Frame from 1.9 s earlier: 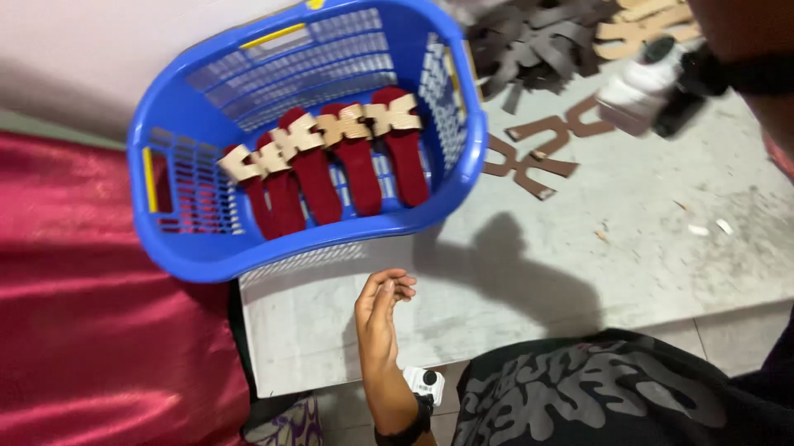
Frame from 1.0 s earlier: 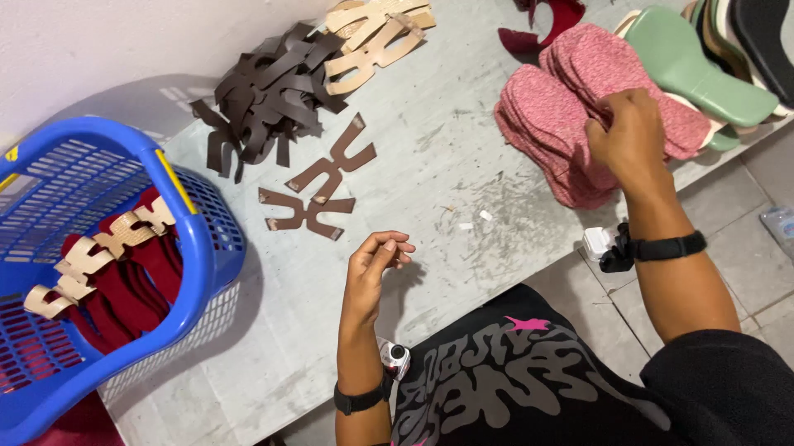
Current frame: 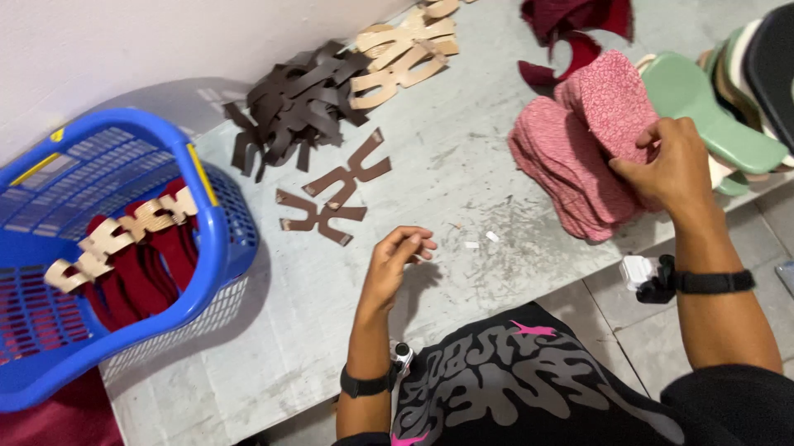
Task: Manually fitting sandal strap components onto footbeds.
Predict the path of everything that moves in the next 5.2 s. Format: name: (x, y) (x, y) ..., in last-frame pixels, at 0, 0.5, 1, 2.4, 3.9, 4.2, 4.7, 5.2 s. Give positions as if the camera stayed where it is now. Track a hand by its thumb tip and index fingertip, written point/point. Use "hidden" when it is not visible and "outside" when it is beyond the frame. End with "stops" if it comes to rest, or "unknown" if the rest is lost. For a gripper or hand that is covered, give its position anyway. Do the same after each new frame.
pink patterned footbed: (624, 118) (323, 238) (272, 265) (296, 221) (355, 257) (359, 261) (377, 253) (377, 242)
beige textured H-shaped strap: (397, 76) (397, 76) (397, 76) (386, 61) (380, 173) (389, 178) (385, 177) (388, 169)
left hand: (416, 237)/(428, 236) (350, 224)/(363, 201) (272, 252)/(306, 239) (309, 226)/(322, 217) (386, 235)/(386, 221) (388, 238)/(388, 223) (393, 231)/(388, 216) (401, 225)/(400, 209)
right hand: (612, 166)/(640, 148) (388, 269)/(385, 238) (375, 147)/(377, 142) (397, 71)/(404, 71) (414, 264)/(401, 249) (415, 265)/(405, 255) (428, 266)/(417, 257) (430, 253)/(426, 247)

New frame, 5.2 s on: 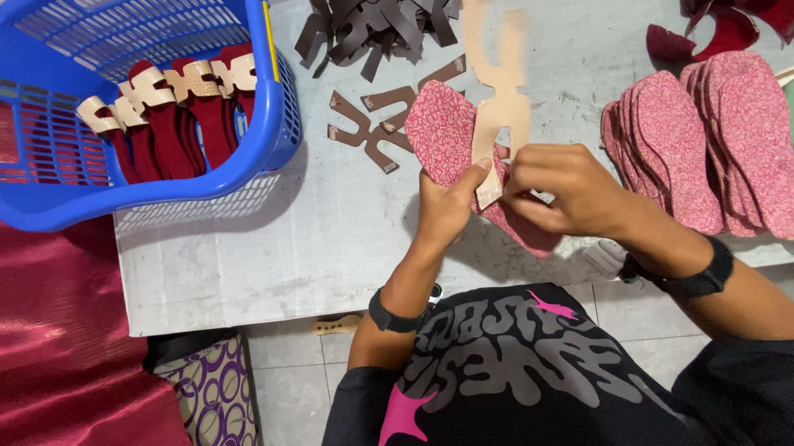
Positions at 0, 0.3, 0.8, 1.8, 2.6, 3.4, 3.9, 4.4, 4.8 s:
pink patterned footbed: (478, 170) (480, 170) (488, 191) (459, 184) (469, 196) (489, 219) (489, 215) (484, 230) (501, 238)
beige textured H-shaped strap: (504, 94) (506, 102) (515, 104) (501, 82) (474, 116) (519, 141) (561, 131) (632, 115) (598, 132)
left hand: (486, 166)/(491, 148) (493, 174)/(499, 157) (495, 189)/(491, 163) (465, 184)/(469, 144) (478, 204)/(486, 166) (496, 239)/(510, 185) (495, 221)/(500, 184) (467, 195)/(496, 192) (473, 185)/(519, 194)
right hand: (515, 205)/(516, 197) (517, 198)/(513, 190) (514, 197)/(514, 188) (537, 188)/(527, 181) (531, 192)/(533, 184) (573, 127)/(545, 142) (569, 134)/(563, 117) (650, 120)/(662, 87) (605, 146)/(620, 140)

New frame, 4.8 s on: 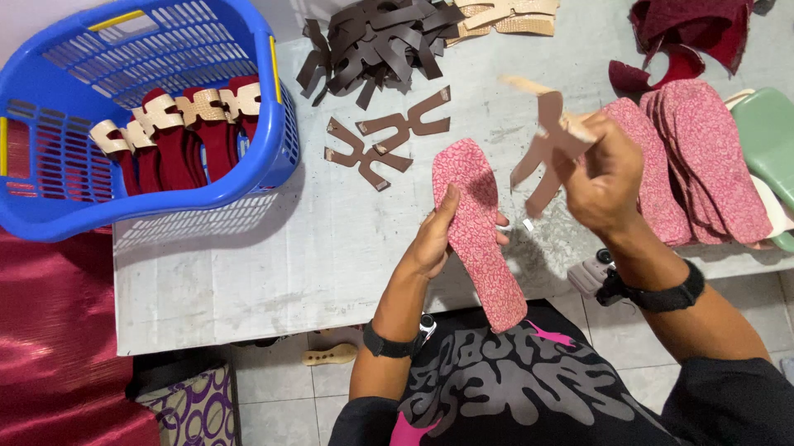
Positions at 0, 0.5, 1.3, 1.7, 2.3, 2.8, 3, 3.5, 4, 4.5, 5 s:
pink patterned footbed: (478, 235) (485, 244) (494, 222) (499, 225) (498, 229) (500, 235) (501, 235) (499, 227) (491, 240) (487, 236) (481, 235)
beige textured H-shaped strap: (553, 134) (494, 195) (514, 172) (515, 173) (520, 189) (520, 197) (520, 192) (516, 182) (502, 200) (486, 201) (480, 202)
left hand: (450, 186)/(493, 197) (473, 196)/(503, 195) (508, 213)/(516, 204) (498, 186)/(520, 189) (494, 198)/(513, 202) (500, 203)/(513, 210) (500, 203)/(512, 205) (497, 199)/(501, 198) (458, 195)/(441, 169) (465, 199)/(461, 180) (469, 199)/(461, 182)
right hand: (560, 146)/(572, 141) (498, 212)/(510, 198) (529, 199)/(529, 186) (519, 208)/(532, 177) (524, 203)/(535, 170) (540, 212)/(547, 200) (540, 204)/(544, 195) (523, 190)/(530, 183) (509, 210)/(511, 204) (499, 206)/(506, 200) (490, 206)/(497, 199)

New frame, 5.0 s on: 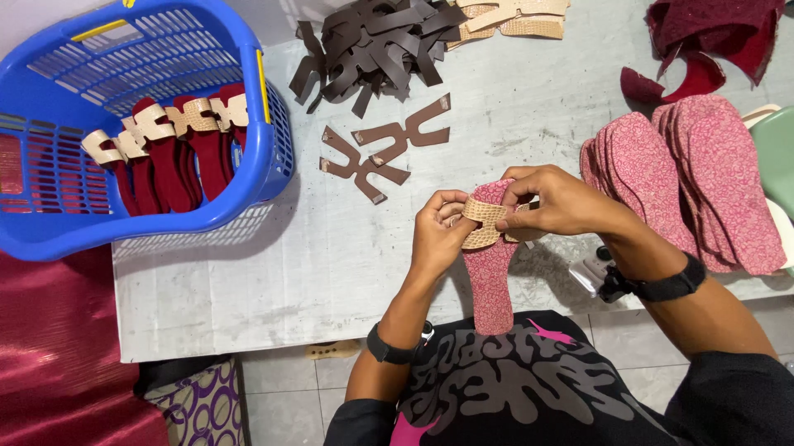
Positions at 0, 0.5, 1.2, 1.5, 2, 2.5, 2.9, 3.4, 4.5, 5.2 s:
pink patterned footbed: (490, 256) (484, 251) (491, 220) (488, 222) (490, 239) (492, 250) (491, 247) (491, 252) (500, 265) (501, 236)
beige textured H-shaped strap: (489, 222) (482, 219) (499, 223) (498, 227) (498, 236) (506, 238) (501, 237) (505, 243) (520, 248) (530, 213)
left hand: (478, 216)/(469, 197) (467, 209)/(455, 198) (480, 214)/(468, 204) (477, 213)/(464, 203) (475, 208)/(464, 197) (484, 211)/(473, 197) (481, 210)/(470, 198) (487, 213)/(478, 201) (498, 227)/(498, 213) (479, 233)/(467, 197)
right hand: (500, 229)/(508, 220) (505, 223)/(512, 206) (532, 187)/(545, 157) (539, 194)/(539, 160) (537, 205)/(512, 192) (525, 203)/(511, 202) (519, 206)/(511, 202) (508, 218)/(505, 210) (516, 228)/(522, 228) (541, 192)/(528, 186)

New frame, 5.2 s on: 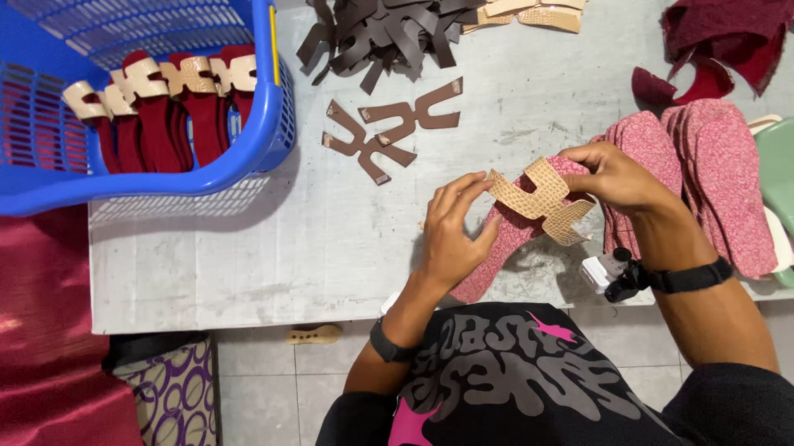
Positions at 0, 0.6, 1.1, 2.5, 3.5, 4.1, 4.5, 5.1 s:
pink patterned footbed: (511, 227) (499, 226) (492, 226) (500, 247) (519, 201) (515, 189) (516, 191) (539, 207)
beige textured H-shaped strap: (546, 203) (531, 206) (519, 199) (517, 220) (506, 181) (501, 176) (499, 172) (519, 184)
left hand: (496, 218)/(487, 181) (479, 207)/(481, 189) (477, 206)/(476, 190) (470, 226)/(490, 193) (483, 139)/(486, 138) (477, 139)/(481, 140) (472, 138)/(476, 140) (492, 156)/(496, 155)
right hand: (556, 185)/(543, 179) (541, 183)/(532, 181) (530, 182)/(522, 176) (531, 200)/(529, 196) (607, 142)/(608, 136) (533, 181)/(546, 140) (532, 183)/(540, 145) (540, 185)/(534, 165)

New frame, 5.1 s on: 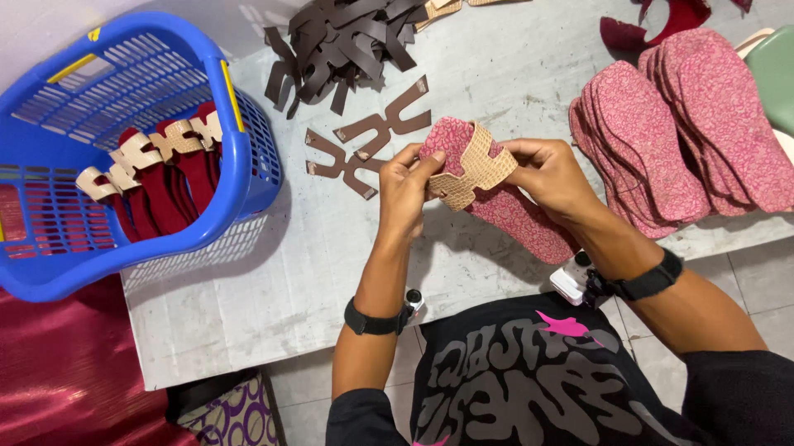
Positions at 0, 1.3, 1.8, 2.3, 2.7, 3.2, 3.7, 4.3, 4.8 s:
pink patterned footbed: (499, 192) (531, 208) (532, 218) (528, 218) (523, 213) (522, 219) (522, 221) (521, 225) (522, 227)
beige textured H-shaped strap: (474, 173) (503, 198) (507, 212) (506, 210) (501, 201) (499, 208) (495, 208) (496, 216) (498, 219)
left hand: (440, 153)/(445, 150) (486, 190)/(489, 182) (487, 202)/(490, 202) (478, 199)/(484, 199) (468, 189)/(479, 190) (478, 189)/(483, 191) (477, 192)/(480, 192) (481, 195)/(482, 194) (481, 200)/(483, 191)
right hand: (494, 169)/(485, 151) (516, 185)/(505, 179) (517, 201)/(508, 200) (517, 197)/(506, 202) (514, 195)/(501, 192) (511, 198)/(500, 200) (506, 199)/(500, 207) stops

